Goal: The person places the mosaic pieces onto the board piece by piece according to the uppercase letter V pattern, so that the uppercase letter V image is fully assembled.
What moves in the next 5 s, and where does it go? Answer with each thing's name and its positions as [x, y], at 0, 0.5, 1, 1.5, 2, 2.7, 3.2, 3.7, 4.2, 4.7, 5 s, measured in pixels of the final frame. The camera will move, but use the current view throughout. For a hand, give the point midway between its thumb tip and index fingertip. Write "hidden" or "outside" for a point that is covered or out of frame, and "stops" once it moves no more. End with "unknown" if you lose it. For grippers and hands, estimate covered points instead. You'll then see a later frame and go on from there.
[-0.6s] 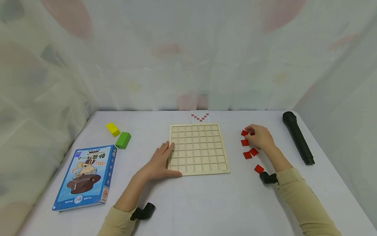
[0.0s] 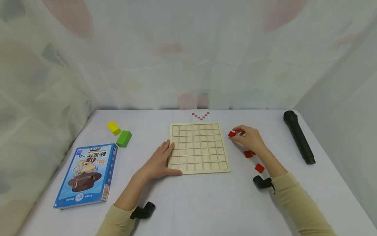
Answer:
red square mosaic tile: [232, 134] [210, 146] [200, 157] stops
red square mosaic tile: [245, 141] [245, 141] [245, 141] [245, 141] [245, 141] [245, 141] [239, 142] [218, 144] [199, 150] [191, 151] [190, 152]
left hand: [173, 158] [172, 158] [172, 158] [173, 157] [169, 152] stops
right hand: [229, 134] [207, 147] [196, 158] [195, 159] [223, 147] [243, 143] [236, 142] [214, 145] [195, 151] [187, 152] [186, 152]

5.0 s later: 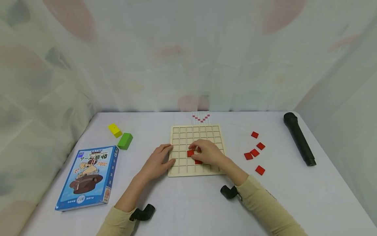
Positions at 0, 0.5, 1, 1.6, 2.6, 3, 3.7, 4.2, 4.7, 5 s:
red square mosaic tile: [254, 134] [254, 134] [254, 134] [255, 134] [239, 136] [220, 140] [194, 146] [185, 148] stops
right hand: [186, 154] [191, 152] [224, 145] [252, 136] [237, 136] [217, 141] [191, 147] [181, 147] [179, 148] [184, 147]

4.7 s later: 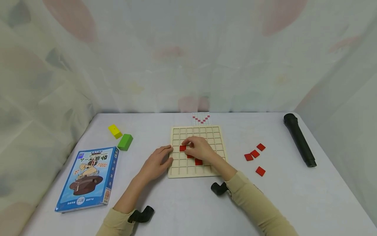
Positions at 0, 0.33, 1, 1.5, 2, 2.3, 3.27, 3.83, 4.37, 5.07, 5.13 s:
red square mosaic tile: [249, 157] [249, 157] [249, 157] [249, 157] [246, 156] [245, 155] [216, 149] [196, 146] [180, 143] [176, 142] [176, 142]
right hand: [179, 149] [185, 148] [222, 146] [244, 156] [244, 157] [242, 156] [212, 150] [191, 147] [176, 143] [171, 142] [171, 142]

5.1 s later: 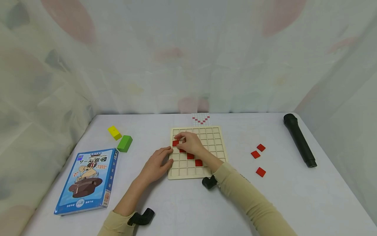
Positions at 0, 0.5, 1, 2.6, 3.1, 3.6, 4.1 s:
red square mosaic tile: [256, 155] [256, 155] [256, 155] [251, 153] [238, 150] [218, 152] [208, 153]
right hand: [171, 143] [178, 139] [205, 137] [248, 153] [235, 150] [214, 153] [204, 154]

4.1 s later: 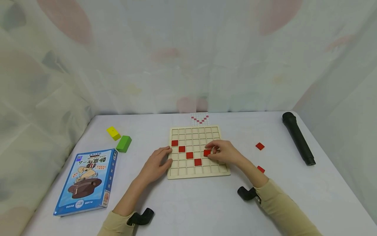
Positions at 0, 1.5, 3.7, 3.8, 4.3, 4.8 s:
red square mosaic tile: [260, 146] hidden [229, 144] [226, 145] [215, 146] [212, 146]
right hand: [203, 153] [237, 147] [227, 145] [224, 145] [212, 147] [209, 147]

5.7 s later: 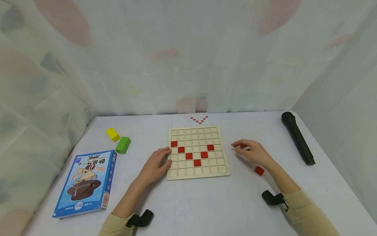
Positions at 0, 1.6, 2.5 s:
red square mosaic tile: [259, 170] [253, 164] [237, 155]
right hand: [230, 149] [251, 165] [235, 156]

